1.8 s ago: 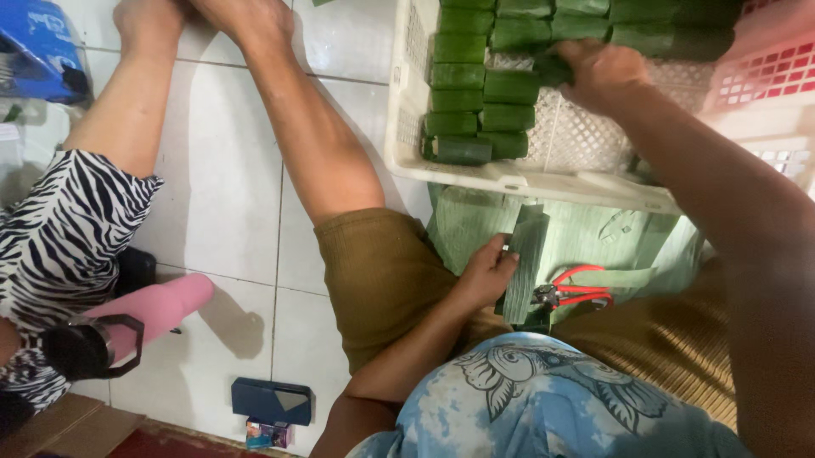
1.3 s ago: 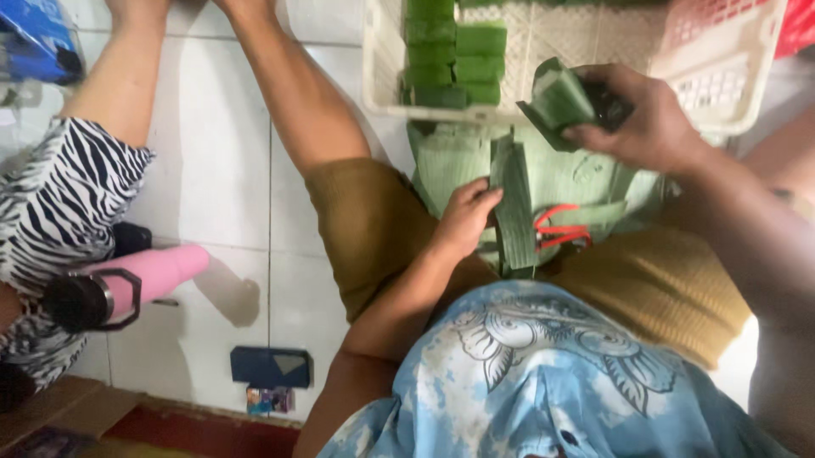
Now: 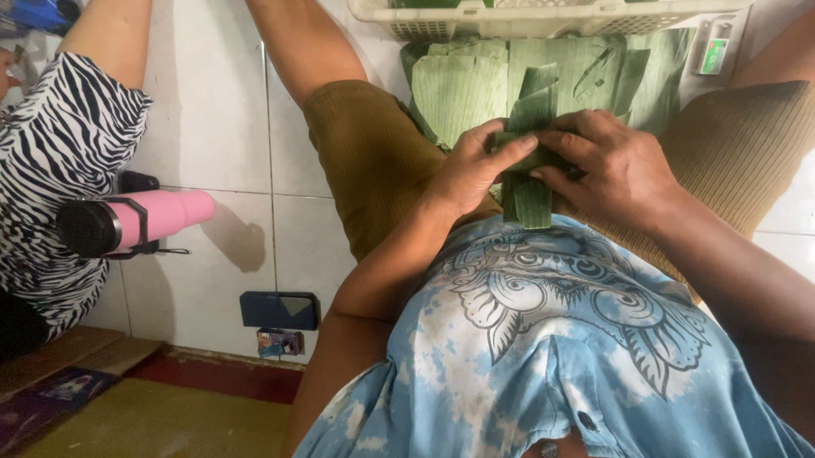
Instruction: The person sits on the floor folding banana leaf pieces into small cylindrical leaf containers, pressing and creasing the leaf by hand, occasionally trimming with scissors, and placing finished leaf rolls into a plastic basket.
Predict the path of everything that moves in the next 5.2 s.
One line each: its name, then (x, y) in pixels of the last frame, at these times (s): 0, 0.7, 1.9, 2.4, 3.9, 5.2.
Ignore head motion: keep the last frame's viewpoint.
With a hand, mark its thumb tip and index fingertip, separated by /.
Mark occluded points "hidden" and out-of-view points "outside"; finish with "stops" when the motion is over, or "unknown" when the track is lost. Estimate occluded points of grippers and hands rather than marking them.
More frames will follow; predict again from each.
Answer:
short green banana leaf roll: (530, 151) (537, 152) (515, 187) (586, 128) (540, 125) hidden
banana leaf wrapping sheet: (458, 92) (458, 92) (458, 92) (458, 92) (529, 137) (519, 131)
small teal stapler: hidden (588, 150) (549, 173) (616, 170) (575, 171) (545, 173)
left hand: (517, 133)/(530, 131) (520, 143)/(529, 128) (522, 186)/(518, 179) (521, 108)/(492, 83) (485, 112)/(514, 104) (526, 159)/(515, 111)
right hand: (542, 172)/(540, 137) (555, 136)/(569, 132) (533, 189)/(528, 161) (596, 134)/(598, 119) (561, 130)/(568, 112) (514, 179)/(529, 133)

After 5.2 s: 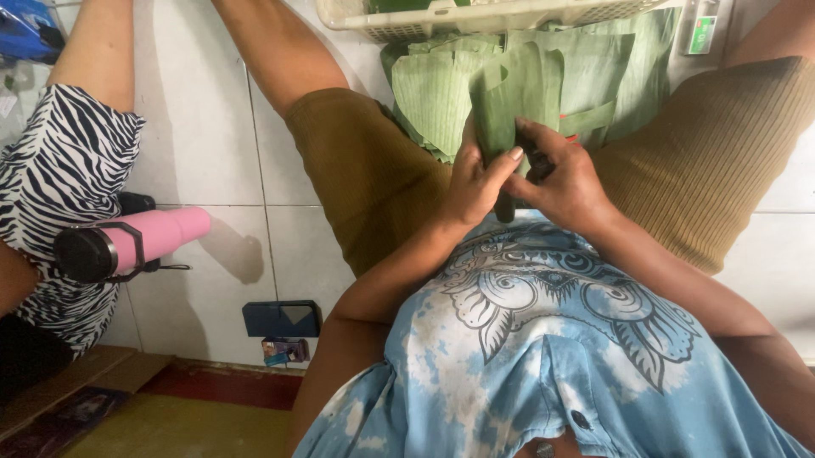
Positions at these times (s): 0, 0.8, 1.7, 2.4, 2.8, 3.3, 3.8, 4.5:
banana leaf wrapping sheet: (507, 125) (513, 153) (516, 186) (518, 184) (518, 188) (516, 185) (486, 186) (481, 215)
small teal stapler: (539, 165) (572, 186) (560, 179) hidden hidden hidden (549, 189) (540, 182)
left hand: (517, 153)/(503, 105) (520, 158)/(507, 125) (508, 140)/(514, 129) (492, 136)/(498, 131) (501, 139)/(507, 135) (506, 132)/(516, 141) (488, 130)/(506, 144) (510, 166)/(511, 166)
right hand: (507, 173)/(520, 125) (539, 146)/(538, 120) (538, 126)/(541, 123) (525, 140)/(524, 135) (526, 147)/(525, 138) (527, 135)/(531, 132) (540, 150)/(528, 150) (522, 207)/(534, 164)

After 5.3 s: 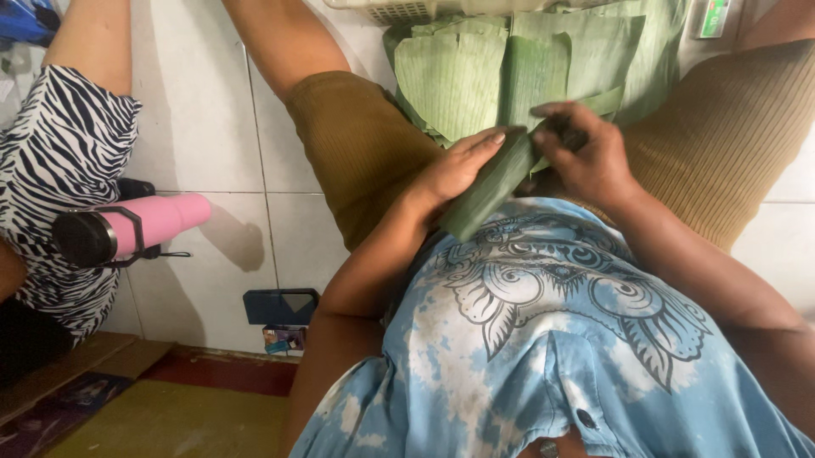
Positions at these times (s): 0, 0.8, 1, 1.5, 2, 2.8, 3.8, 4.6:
banana leaf wrapping sheet: (489, 183) (530, 162) (527, 170) (518, 187) (517, 185) (520, 180) (499, 185) (501, 142)
small teal stapler: (569, 137) hidden hidden hidden hidden hidden (536, 169) (592, 144)
left hand: (493, 136)/(518, 134) (532, 169)/(528, 118) (528, 153)/(530, 133) (511, 159)/(520, 147) (520, 153)/(508, 135) (521, 141)/(526, 141) (512, 156)/(512, 151) (473, 103)/(513, 98)
right hand: (540, 139)/(542, 108) (562, 152)/(561, 133) (554, 142)/(557, 124) (544, 145)/(542, 139) (531, 162)/(534, 150) (543, 140)/(543, 139) (518, 192)/(528, 147) (610, 101)/(583, 95)

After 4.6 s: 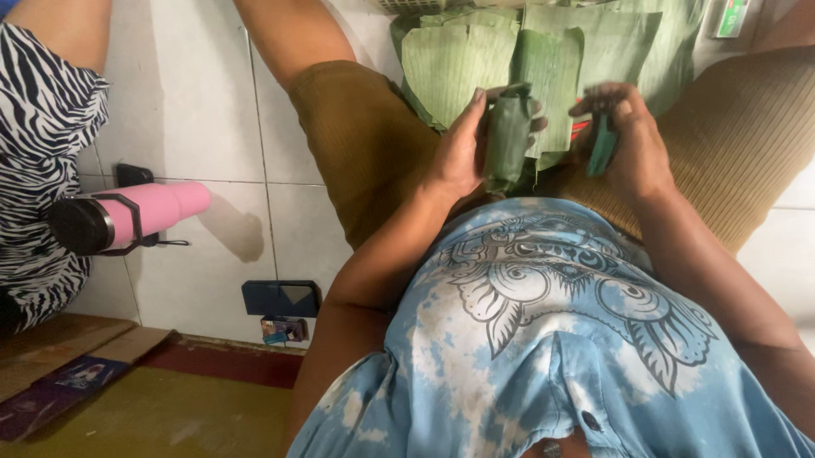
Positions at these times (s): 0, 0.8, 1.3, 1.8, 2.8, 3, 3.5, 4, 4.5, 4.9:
small teal stapler: (600, 142) outside (533, 97) (538, 122) (549, 170) (550, 134) hidden hidden hidden hidden
narrow green banana leaf strip: hidden hidden hidden (496, 77) (521, 130) (511, 131) (508, 151) (515, 163) (495, 126) (516, 143)
short green banana leaf roll: hidden hidden hidden hidden hidden hidden outside outside outside (517, 122)
left hand: (481, 96)/(521, 92) (436, 73)/(422, 58) (473, 105)/(480, 82) (482, 100)/(474, 95) (514, 111)/(523, 105) (505, 109)/(499, 129) (504, 123)/(508, 126) (511, 136)/(518, 141) (484, 97)/(493, 93) (501, 93)/(517, 93)
right hand: (620, 99)/(592, 92) outside (520, 96)/(513, 87) (521, 113)/(520, 110) (522, 142)/(518, 137) (533, 135)/(533, 130) outside outside (518, 26)/outside (528, 127)/(532, 100)

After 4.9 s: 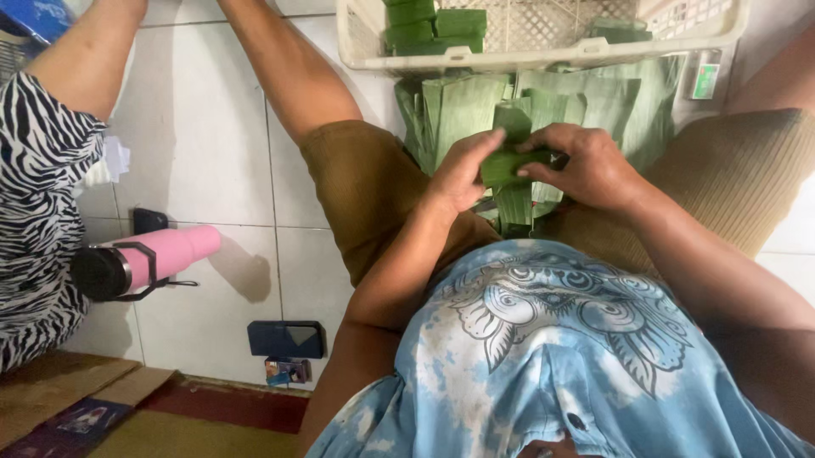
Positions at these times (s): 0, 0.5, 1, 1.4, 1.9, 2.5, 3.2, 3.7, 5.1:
small teal stapler: hidden hidden (576, 176) (563, 194) (550, 211) (621, 206) (608, 203) (607, 202) (554, 191)
short green banana leaf roll: (513, 167) (521, 159) (531, 173) (525, 183) (514, 215) (609, 153) (592, 149) (590, 150) hidden
curled banana leaf wrapping sheet: (553, 117) (553, 117) (553, 117) (553, 117) (553, 117) (547, 139) (545, 142) (548, 134) (526, 160)
left hand: (497, 140)/(512, 139) (511, 151)/(514, 135) (529, 176)/(529, 151) (514, 157)/(523, 159) (519, 216)/(514, 201) (555, 149)/(533, 125) (553, 149)/(530, 130) (510, 131)/(513, 126) (519, 172)/(516, 155)
right hand: (523, 172)/(526, 147) (554, 201)/(549, 196) (551, 169)/(568, 155) (530, 209)/(532, 182) (527, 222)/(528, 201) (617, 161)/(624, 150) (604, 156)/(600, 150) (603, 153)/(599, 144) (535, 189)/(530, 150)

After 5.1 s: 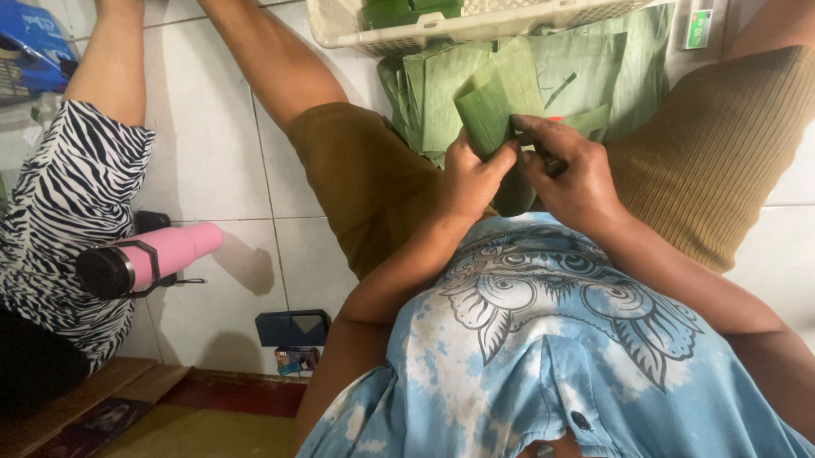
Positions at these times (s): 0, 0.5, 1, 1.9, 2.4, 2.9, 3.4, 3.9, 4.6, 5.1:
small teal stapler: (549, 162) hidden hidden (563, 174) (570, 179) (576, 184) (567, 179) (559, 175) (545, 174) (529, 186)
curled banana leaf wrapping sheet: (500, 121) (507, 131) (511, 160) (522, 185) (521, 190) (525, 187) (523, 193) (505, 175) (485, 216) (480, 221)
left hand: (513, 145)/(508, 128) (520, 145)/(509, 104) (525, 156)/(519, 130) (510, 133)/(520, 121) (519, 136)/(519, 129) (504, 137)/(518, 136) (528, 145)/(520, 142) (499, 118)/(533, 141) (511, 165)/(512, 163) (509, 170)/(511, 168)
right hand: (529, 160)/(521, 121) (511, 158)/(532, 109) (534, 160)/(523, 141) (541, 123)/(539, 127) (538, 142)/(542, 131) (547, 140)/(540, 134) (544, 141)/(548, 133) (547, 126)/(543, 129) (529, 199)/(535, 151) (525, 199)/(528, 166)

